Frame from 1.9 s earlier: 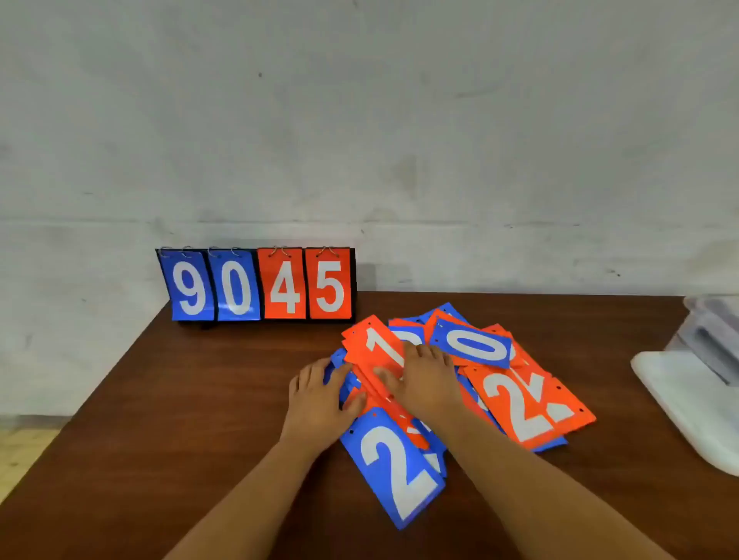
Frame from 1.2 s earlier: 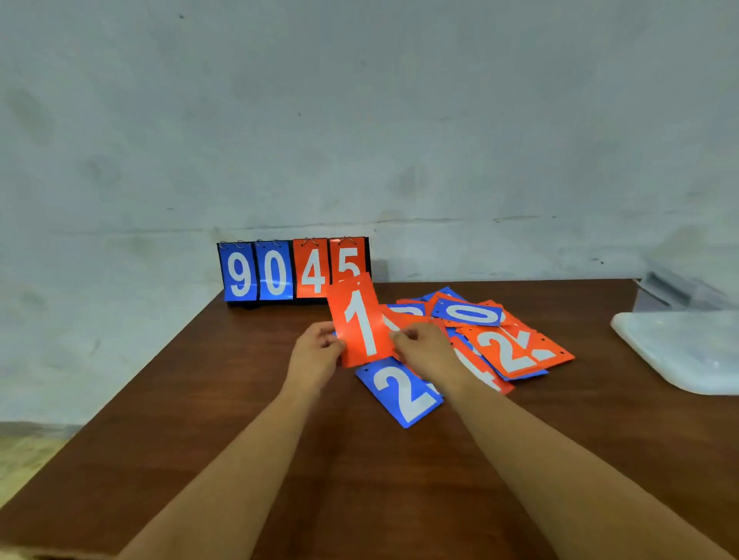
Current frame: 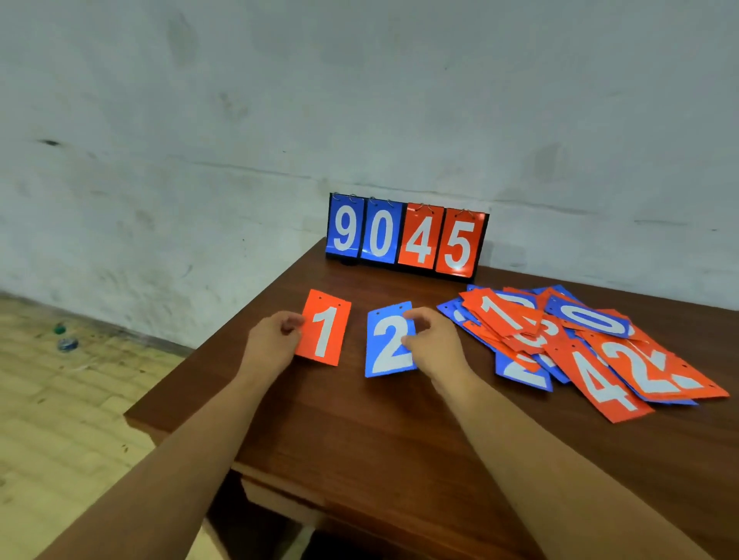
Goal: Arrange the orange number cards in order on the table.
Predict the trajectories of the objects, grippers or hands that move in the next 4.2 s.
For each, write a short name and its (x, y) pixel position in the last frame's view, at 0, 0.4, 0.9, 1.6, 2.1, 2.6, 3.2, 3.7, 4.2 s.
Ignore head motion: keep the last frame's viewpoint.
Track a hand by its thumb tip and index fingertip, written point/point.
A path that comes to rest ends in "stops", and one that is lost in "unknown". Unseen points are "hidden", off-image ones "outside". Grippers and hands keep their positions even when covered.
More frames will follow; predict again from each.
orange number 1 card: (323, 328) (308, 319) (302, 321) (324, 317) (333, 317) stops
blue number 2 card: (391, 339) (364, 349) (287, 379) (283, 407) stops
orange number 1 card: (494, 312) (494, 312) (494, 312) (494, 312) (494, 312) (486, 311) (494, 325) (465, 313) (438, 323)
orange number 7 card: hidden hidden hidden hidden hidden hidden hidden (504, 311) (480, 304)
left hand: (295, 328)/(300, 317) (286, 319)/(296, 313) (277, 354)/(274, 336) (284, 393)/(285, 361) (355, 334)/(357, 317) (481, 335)/(473, 325) (473, 342)/(469, 329) (452, 315)/(448, 309) (422, 322)/(421, 315)
right hand: (407, 338)/(403, 317) (381, 345)/(378, 335) (310, 361)/(308, 360) (319, 341)/(313, 329) (414, 323)/(419, 312) (501, 338)/(507, 330) (504, 327)/(529, 331) (525, 310)/(521, 321) (494, 321)/(503, 317)

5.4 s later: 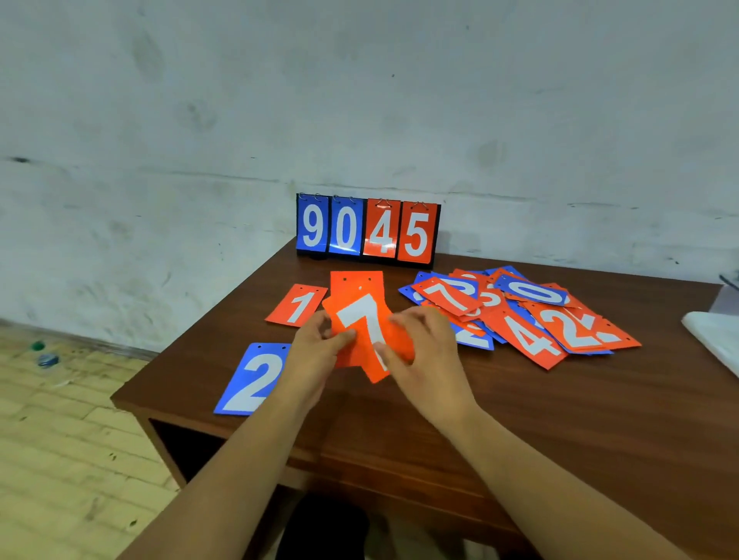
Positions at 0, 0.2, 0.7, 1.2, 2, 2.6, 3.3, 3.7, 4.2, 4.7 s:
orange number 1 card: (354, 303) (341, 314) (288, 301) (288, 303) stops
orange number 7 card: (368, 328) (361, 333) (349, 316) (350, 318) (476, 361) (552, 375) stops
orange number 2 card: (566, 328) (566, 328) (566, 328) (566, 328) (566, 328) (566, 328) (551, 307) (494, 298) (416, 302) (375, 314)
orange number 4 card: hidden hidden hidden hidden hidden hidden hidden (558, 307) (483, 321) (431, 349)
blue number 1 card: hidden hidden hidden hidden hidden hidden hidden hidden (440, 311) (377, 347)
left hand: (354, 329)/(349, 311) (337, 318)/(335, 315) (268, 292)/(269, 292) (322, 294)/(318, 295) (456, 362)/(449, 333) (509, 339)/(507, 320) (503, 317)/(502, 310) (492, 314)/(501, 308) (411, 317)/(409, 308) (367, 328)/(368, 331)
right hand: (378, 341)/(388, 320) (376, 327)/(383, 321) (371, 315)/(376, 310) (371, 316)/(375, 311) (500, 335)/(493, 329) (557, 363)/(564, 338) (566, 313)/(562, 310) (516, 329)/(510, 318) (502, 313)/(514, 301) (441, 318)/(446, 318)

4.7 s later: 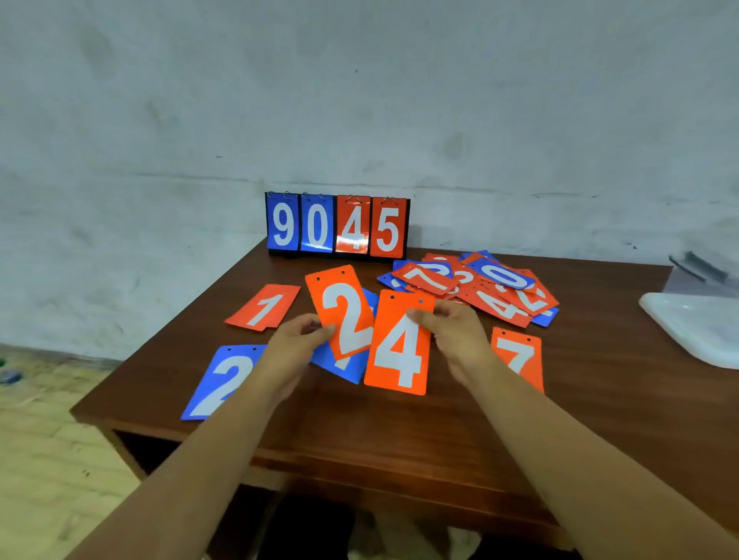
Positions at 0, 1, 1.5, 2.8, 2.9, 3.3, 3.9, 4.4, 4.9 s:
blue number 2 card: (224, 381) (224, 381) (224, 381) (224, 381) (224, 381) (224, 381) (224, 381) (256, 375) (277, 374)
orange number 4 card: (400, 342) (362, 341) (379, 334) (421, 330) (420, 329) (395, 321) stops
blue number 1 card: (346, 343) (343, 351) (342, 355) (355, 332) (348, 333) (348, 332) (294, 335) (194, 368) (226, 375)
left hand: (336, 324)/(338, 327) (336, 324)/(340, 316) (332, 312)/(330, 305) (348, 322)/(346, 316) (341, 322)/(337, 316) (341, 323)/(331, 316) (283, 331)/(270, 312) (175, 365)/(173, 344) (222, 342)/(222, 336)
right hand: (408, 311)/(414, 311) (375, 318)/(375, 311) (393, 317)/(396, 310) (435, 306)/(434, 304) (429, 304)/(437, 299) (402, 303)/(420, 295) (341, 328)/(335, 331) (264, 395)/(266, 369) (295, 373)/(299, 348)

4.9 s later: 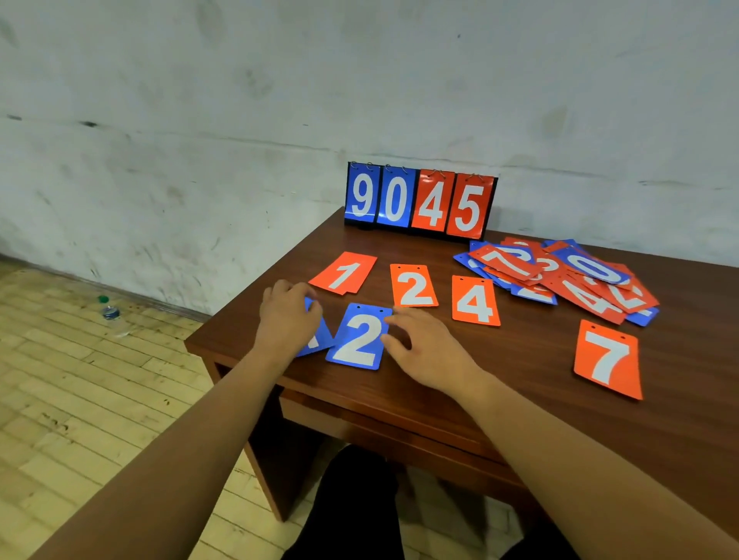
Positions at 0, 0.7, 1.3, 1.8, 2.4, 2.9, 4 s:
orange number 7 card: (505, 263) (504, 260) (486, 245) (464, 279) (463, 278) (490, 294) (453, 326)
blue number 0 card: (515, 253) (515, 253) (515, 253) (491, 269) (496, 255) (497, 276) (417, 325)
left hand: (313, 300)/(312, 294) (495, 271)/(493, 262) (489, 245)/(485, 240) (463, 270)/(455, 263) (458, 268)/(450, 260) (481, 275)/(491, 272) (411, 303)/(401, 297)
right hand: (382, 336)/(384, 314) (522, 275)/(532, 263) (517, 259)/(516, 255) (514, 273)/(509, 269) (521, 263)/(520, 266) (530, 306)/(527, 295) (460, 319)/(461, 333)

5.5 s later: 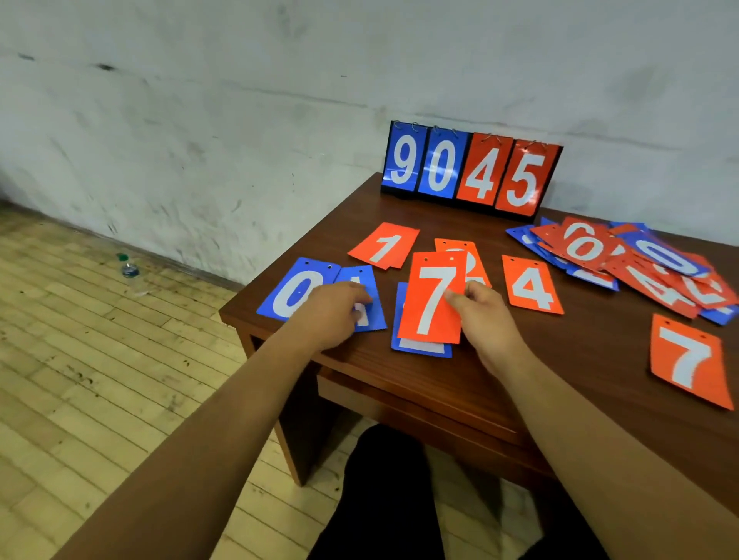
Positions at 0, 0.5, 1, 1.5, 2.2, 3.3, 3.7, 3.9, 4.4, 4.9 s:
orange number 7 card: (433, 297) (405, 290) (387, 292) (532, 338) (684, 352) stops
blue number 0 card: (298, 290) (321, 278) (307, 284) (288, 293) stops
orange number 0 card: (583, 247) (583, 247) (583, 247) (583, 247) (583, 247) (603, 245) (599, 239) (602, 273) (633, 267) (640, 324)
blue number 0 card: (662, 254) (662, 254) (662, 254) (662, 254) (662, 254) (651, 249) (669, 221) (657, 244) (713, 307) (649, 303)
left hand: (355, 305)/(368, 292) (319, 288)/(324, 271) (311, 276)/(316, 275) (504, 325)/(505, 313) (678, 375)/(662, 342) (598, 235)/(588, 235) (575, 224)/(574, 221) (586, 262)/(588, 257) (603, 283)/(600, 291) (598, 307)/(614, 301)
right hand: (448, 286)/(440, 292) (419, 285)/(411, 282) (404, 287)/(399, 285) (561, 322)/(552, 328) (715, 350)/(724, 361) (657, 265)/(663, 265) (705, 229)/(710, 231) (705, 254)/(703, 248) (704, 299)/(705, 286) (680, 320)/(685, 300)

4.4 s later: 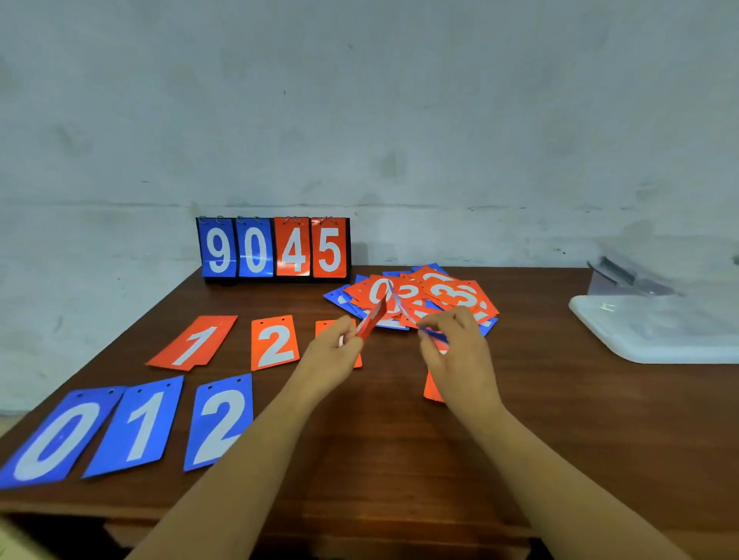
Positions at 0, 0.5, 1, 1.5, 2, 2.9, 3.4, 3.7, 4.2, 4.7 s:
orange number 0 card: (371, 320) (387, 367) (407, 379) (381, 383) (390, 376) (353, 397) (304, 365) (190, 334) (133, 340) (123, 343)
blue number 0 card: (436, 336) (396, 345) (368, 383) (333, 389) (349, 379) (334, 384) (307, 375) (267, 355) (208, 340) (205, 339)
left hand: (357, 338)/(352, 347) (359, 360)/(368, 352) (363, 382)/(349, 366) (320, 376)/(298, 356) (346, 365)/(335, 350) (328, 371)/(323, 357) (275, 370)/(270, 355) (169, 349)/(171, 342) (109, 347)/(103, 350) (121, 329)/(125, 335)
right hand: (424, 333)/(421, 323) (413, 355)/(412, 337) (366, 416)/(363, 390) (383, 395)/(381, 384) (420, 363)/(414, 364) (366, 359)/(381, 342) (312, 365)/(319, 361) (278, 352)/(283, 363) (224, 339)/(222, 343) (216, 339)/(218, 342)

